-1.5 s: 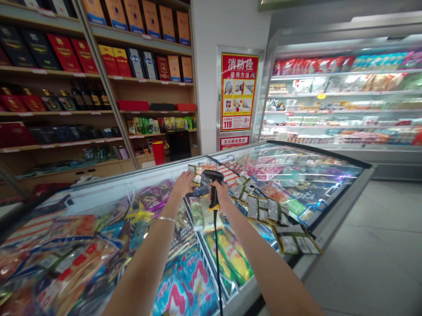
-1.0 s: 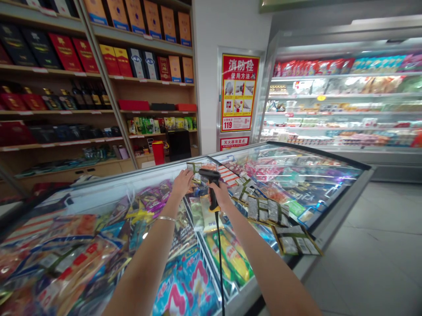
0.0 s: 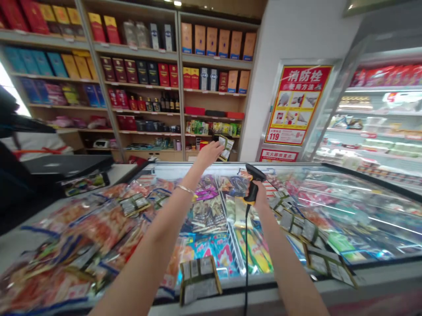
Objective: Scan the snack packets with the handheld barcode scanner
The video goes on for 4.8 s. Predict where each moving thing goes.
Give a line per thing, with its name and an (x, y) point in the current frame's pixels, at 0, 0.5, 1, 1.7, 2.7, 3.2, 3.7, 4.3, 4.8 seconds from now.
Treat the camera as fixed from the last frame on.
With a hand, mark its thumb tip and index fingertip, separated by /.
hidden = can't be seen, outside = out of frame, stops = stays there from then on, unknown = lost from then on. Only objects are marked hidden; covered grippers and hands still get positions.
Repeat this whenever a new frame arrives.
black and yellow barcode scanner: (254, 181) (190, 188) (181, 200) (179, 203) (265, 188) (268, 187) (261, 185) (226, 201) (232, 199)
green and silver snack packet: (224, 147) (140, 191) (147, 202) (145, 200) hidden hidden hidden hidden hidden
orange snack packet with blue edges: (248, 174) (248, 174) (248, 174) (248, 174) (248, 174) (248, 175) (229, 179) (207, 175) (207, 175)
left hand: (222, 152)/(221, 152) (138, 191)/(140, 191) (139, 197)/(138, 199) (140, 196)/(138, 199) (237, 171)/(236, 168) (242, 172)/(237, 170) (224, 181)/(223, 178) (203, 183)/(196, 177) (203, 182)/(197, 176)
right hand: (252, 180)/(251, 183) (190, 188)/(187, 190) (180, 200)/(178, 208) (179, 200)/(176, 208) (263, 185)/(263, 185) (266, 184)/(266, 186) (259, 185)/(257, 185) (227, 201)/(224, 208) (232, 198)/(226, 198)

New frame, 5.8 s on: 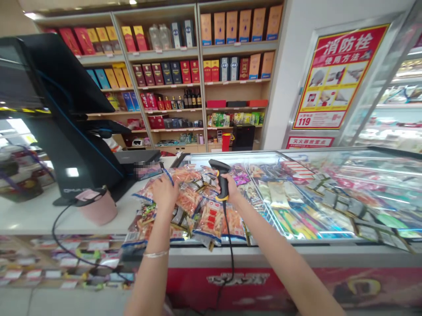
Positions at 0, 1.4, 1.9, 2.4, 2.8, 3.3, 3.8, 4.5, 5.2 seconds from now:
black and yellow barcode scanner: (222, 177) (378, 201) (374, 204) (372, 201) (311, 187) (283, 180) (229, 188) (363, 179) (372, 184)
green and silver snack packet: hidden hidden (315, 182) (273, 170) (268, 168) (237, 156) (183, 182) hidden hidden
left hand: (176, 181)/(165, 175) (304, 182)/(302, 175) (314, 188)/(306, 186) (289, 180)/(284, 181) (263, 171)/(259, 173) (234, 163)/(229, 166) (185, 185)/(175, 178) (248, 176)/(241, 168) (306, 179)/(302, 175)
right hand: (222, 175)/(218, 176) (378, 201)/(367, 197) (378, 205)/(366, 200) (375, 201)/(363, 198) (312, 185)/(307, 187) (284, 180)/(278, 180) (228, 186)/(226, 190) (355, 180)/(353, 181) (364, 184)/(365, 188)

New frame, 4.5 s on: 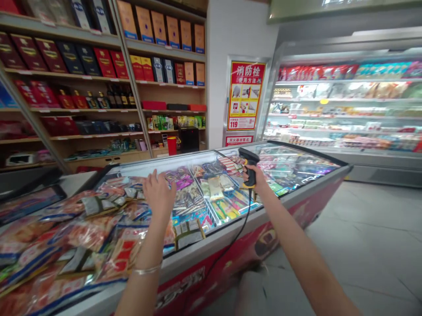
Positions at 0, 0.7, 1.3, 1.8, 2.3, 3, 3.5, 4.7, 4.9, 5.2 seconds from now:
black and yellow barcode scanner: (250, 165) (263, 167) (257, 166) (246, 168) (243, 170) (255, 153) (210, 171) (213, 188) (236, 179) (276, 183)
green and silver snack packet: hidden hidden (229, 177) (208, 163) (210, 161) (206, 150) (140, 178) hidden hidden hidden
left hand: (171, 180)/(165, 174) (228, 171)/(225, 169) (237, 185)/(228, 174) (212, 169)/(204, 158) (211, 166)/(203, 156) (207, 156)/(196, 146) (149, 185)/(149, 177) (140, 199)/(136, 196) (168, 179)/(161, 175) (240, 177)/(232, 169)
right hand: (246, 167)/(246, 168) (260, 167)/(260, 170) (254, 167)/(254, 170) (244, 169)/(243, 169) (240, 173)/(238, 171) (251, 156)/(250, 154) (206, 174)/(206, 171) (210, 190)/(209, 188) (232, 183)/(231, 180) (270, 184)/(268, 181)

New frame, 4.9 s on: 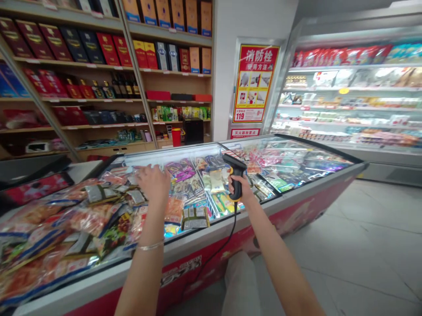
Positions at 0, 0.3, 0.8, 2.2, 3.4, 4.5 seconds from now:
black and yellow barcode scanner: (236, 174) (279, 179) (278, 188) (269, 176) stops
green and silver snack packet: hidden hidden (246, 171) (240, 159) (240, 157) (236, 158)
left hand: (167, 171)/(160, 167) (241, 171)/(234, 162) (251, 181)/(245, 171) (239, 165)/(235, 154) (240, 162)/(232, 152) (234, 163)/(225, 152)
right hand: (232, 177)/(231, 174) (273, 179)/(271, 176) (275, 188)/(273, 185) (265, 178)/(265, 177) (262, 178)/(261, 175) (261, 178)/(259, 175)

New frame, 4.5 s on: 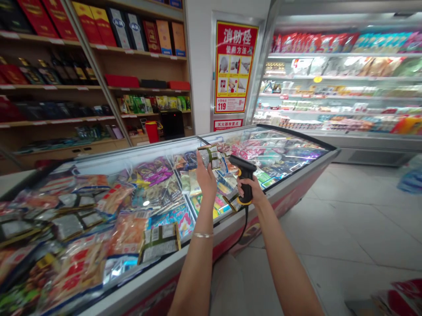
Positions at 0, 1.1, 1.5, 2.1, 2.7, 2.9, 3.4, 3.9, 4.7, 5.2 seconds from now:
black and yellow barcode scanner: (245, 178) (147, 208) (204, 177) (256, 179) (236, 182) (234, 183) (235, 182) (234, 185) (232, 182) (166, 187)
green and silver snack packet: (210, 157) (63, 229) (80, 228) (80, 228) (80, 228) (80, 228) (80, 228) (80, 228) (80, 228) hidden
green and silver snack packet: hidden hidden hidden (234, 192) (205, 165) (209, 159) (212, 163) (197, 158) (195, 161) (10, 215)
left hand: (208, 163)/(196, 151) (85, 232)/(80, 221) (153, 197)/(152, 186) (232, 197)/(231, 187) (204, 172)/(205, 170) (206, 173)/(208, 171) (206, 173)/(209, 171) (198, 171)/(201, 168) (191, 177)/(196, 172) (15, 222)/(12, 212)
right hand: (240, 180)/(238, 175) (143, 213)/(145, 214) (198, 183)/(197, 177) (253, 182)/(252, 179) (232, 184)/(230, 180) (231, 184)/(230, 182) (231, 184)/(231, 182) (231, 187)/(229, 183) (229, 185)/(226, 180) (164, 192)/(162, 188)

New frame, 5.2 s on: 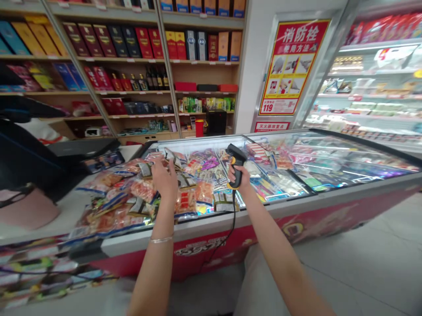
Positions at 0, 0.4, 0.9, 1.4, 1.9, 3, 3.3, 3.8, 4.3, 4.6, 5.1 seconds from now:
black and yellow barcode scanner: (237, 164) (222, 170) (240, 161) (303, 165) (302, 168) (294, 168) (277, 168) (276, 170) (277, 171) (277, 171) (270, 160)
green and silver snack packet: (169, 159) (145, 172) hidden hidden hidden hidden hidden hidden hidden hidden hidden
orange snack packet with blue edges: hidden hidden hidden hidden (281, 160) (263, 158) (244, 148) (243, 146) (244, 145) (243, 144) (212, 132)
left hand: (172, 162)/(167, 158) (160, 182)/(157, 178) (173, 168)/(172, 166) (262, 158)/(262, 153) (277, 164)/(270, 164) (257, 166)/(255, 165) (247, 158)/(246, 158) (245, 157)/(244, 156) (244, 158)/(245, 157) (245, 157)/(245, 157) (219, 149)/(215, 151)
right hand: (235, 167)/(233, 164) (220, 173)/(221, 176) (239, 165)/(239, 163) (300, 168)/(301, 169) (300, 169)/(300, 170) (291, 169)/(289, 167) (276, 168)/(273, 167) (275, 171)/(272, 170) (276, 172)/(272, 169) (277, 172)/(273, 170) (268, 164)/(263, 160)

